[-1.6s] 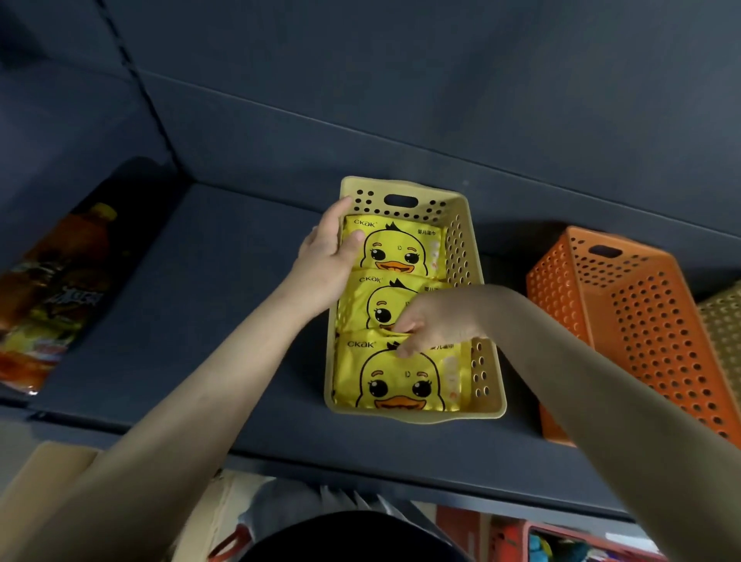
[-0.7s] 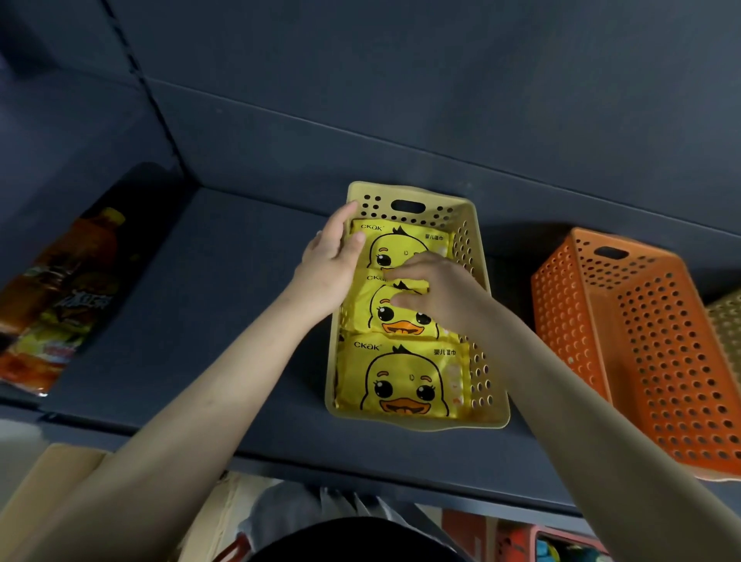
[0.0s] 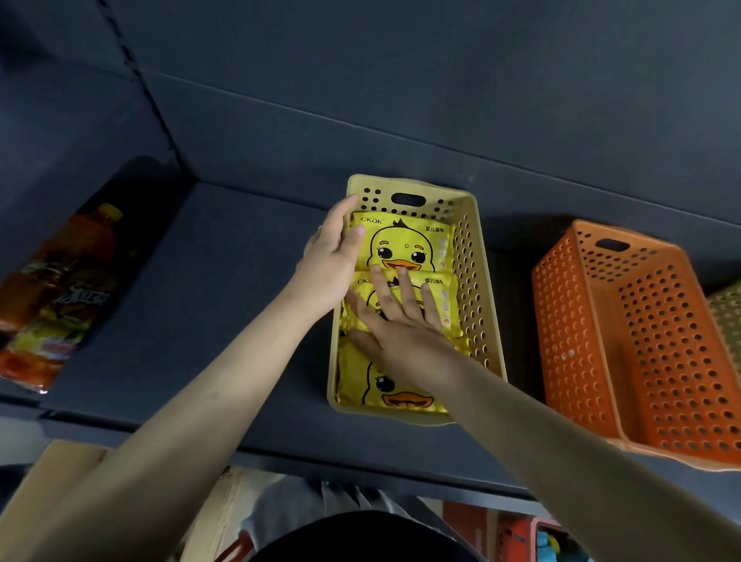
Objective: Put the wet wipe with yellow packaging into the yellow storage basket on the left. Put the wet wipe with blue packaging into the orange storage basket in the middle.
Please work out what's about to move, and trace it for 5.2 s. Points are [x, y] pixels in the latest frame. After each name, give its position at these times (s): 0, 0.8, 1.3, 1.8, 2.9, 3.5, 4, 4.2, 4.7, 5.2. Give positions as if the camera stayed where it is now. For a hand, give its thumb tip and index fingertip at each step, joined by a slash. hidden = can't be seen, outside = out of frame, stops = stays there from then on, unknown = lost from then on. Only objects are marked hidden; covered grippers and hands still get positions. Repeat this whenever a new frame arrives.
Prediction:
left hand: [360, 221]/[359, 192] [361, 218]/[360, 190] [359, 220]/[359, 191] [363, 221]/[360, 191] outside outside outside/[549, 557] outside outside outside
right hand: [352, 328]/[348, 281] [380, 304]/[385, 263] [357, 315]/[360, 269] [388, 305]/[389, 258] outside outside outside outside outside outside

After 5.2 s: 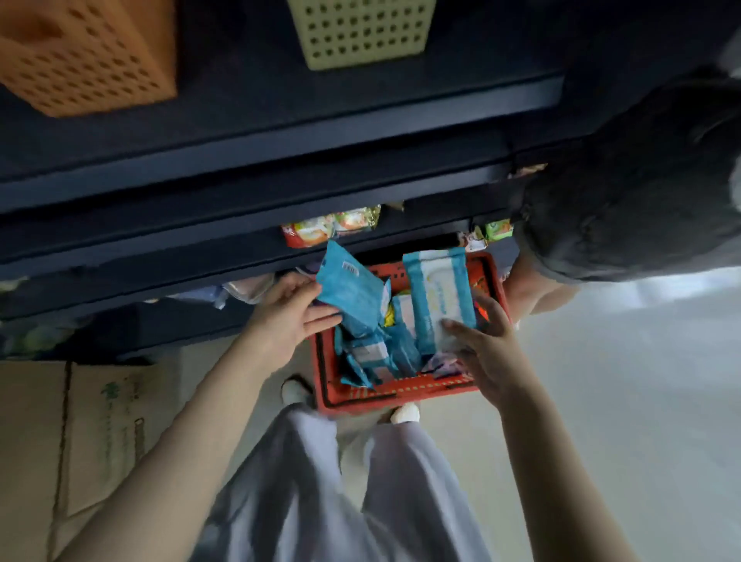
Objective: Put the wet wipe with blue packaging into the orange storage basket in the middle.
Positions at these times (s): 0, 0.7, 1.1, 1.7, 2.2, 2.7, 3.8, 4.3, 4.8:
blue and white wet wipe pack: [440, 299] [30, 129] outside outside outside outside stops
blue and white wet wipe pack: [351, 287] outside outside outside outside outside outside outside [92, 6]
left hand: [319, 285]/[316, 290] outside outside outside outside outside outside outside outside
right hand: [441, 324]/[453, 296] [0, 106]/[58, 86] outside outside outside outside outside outside outside

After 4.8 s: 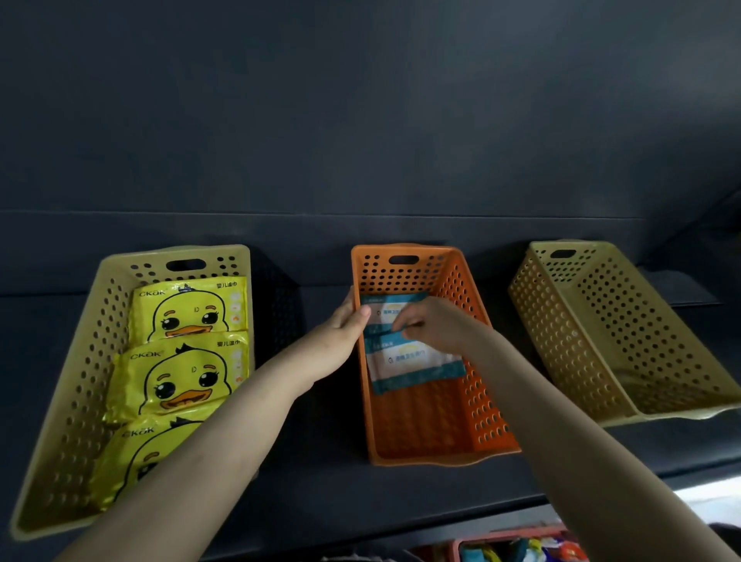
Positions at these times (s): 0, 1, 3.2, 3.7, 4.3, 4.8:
blue and white wet wipe pack: [413, 358] [397, 356] hidden hidden hidden [400, 353]
left hand: [371, 298]/[365, 274] [373, 300]/[365, 280] outside outside outside outside
right hand: [402, 333]/[389, 329] [401, 356]/[380, 326] outside outside outside outside

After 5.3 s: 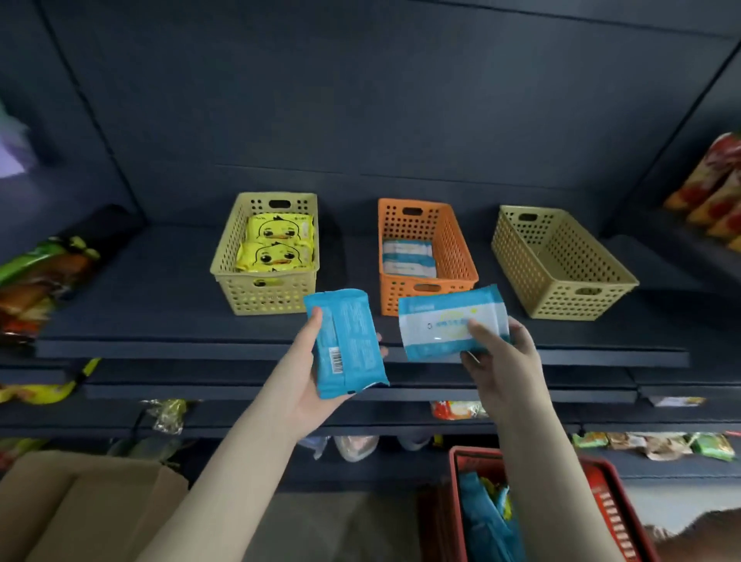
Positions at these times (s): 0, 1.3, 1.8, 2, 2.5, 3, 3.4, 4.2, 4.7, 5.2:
blue and white wet wipe pack: [453, 322] [409, 275] stops
blue and white wet wipe pack: [345, 343] [370, 223] [371, 216] [381, 209] [413, 228] [405, 240] stops
left hand: [324, 307]/[358, 313] [359, 205]/[367, 210] [354, 202]/[358, 205] [359, 203]/[364, 203] [384, 215]/[378, 205] [383, 218]/[381, 207] [383, 217]/[381, 207] [347, 363]/[361, 349] [388, 495]/[396, 488] [504, 518]/[494, 506]
right hand: [470, 322]/[481, 315] [417, 284]/[414, 273] [412, 274]/[412, 271] [416, 220]/[408, 239] [425, 225]/[435, 219] [414, 239]/[425, 224] [408, 242]/[409, 232] [420, 392]/[426, 374] outside/[508, 554] [587, 561]/[576, 558]

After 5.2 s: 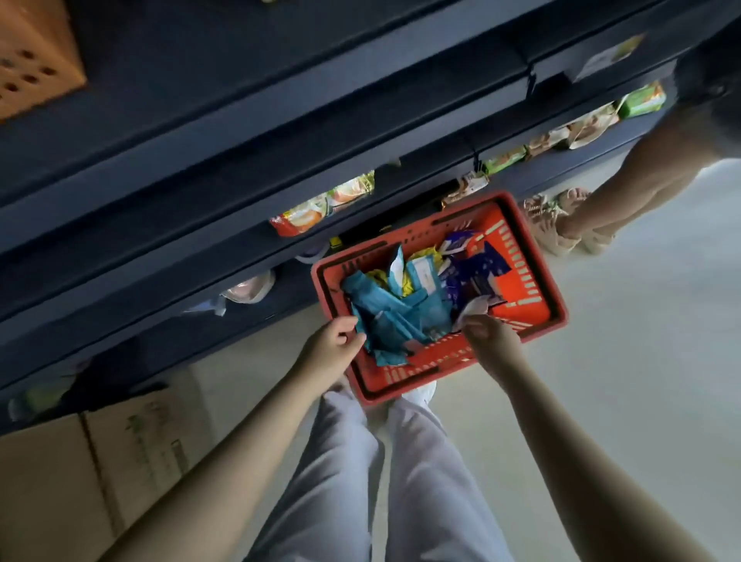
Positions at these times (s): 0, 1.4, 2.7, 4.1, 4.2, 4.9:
blue and white wet wipe pack: [424, 278] [442, 290] outside outside stops
blue and white wet wipe pack: [397, 272] [306, 327] outside outside outside outside
left hand: [364, 336]/[358, 321] [307, 322]/[306, 317] outside outside outside outside
right hand: [465, 330]/[456, 328] [452, 293]/[454, 292] outside outside outside outside

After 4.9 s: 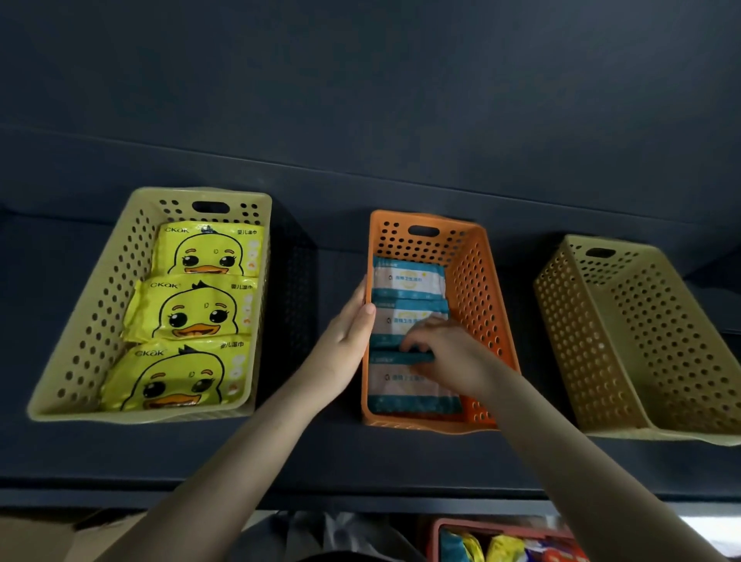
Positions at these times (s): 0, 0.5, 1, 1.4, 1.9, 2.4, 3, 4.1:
left hand: [376, 305]/[385, 274] [381, 303]/[378, 289] [296, 482]/[317, 446] outside outside outside outside outside
right hand: [411, 363]/[399, 347] [416, 325]/[414, 311] [428, 455]/[424, 435] outside outside outside outside outside

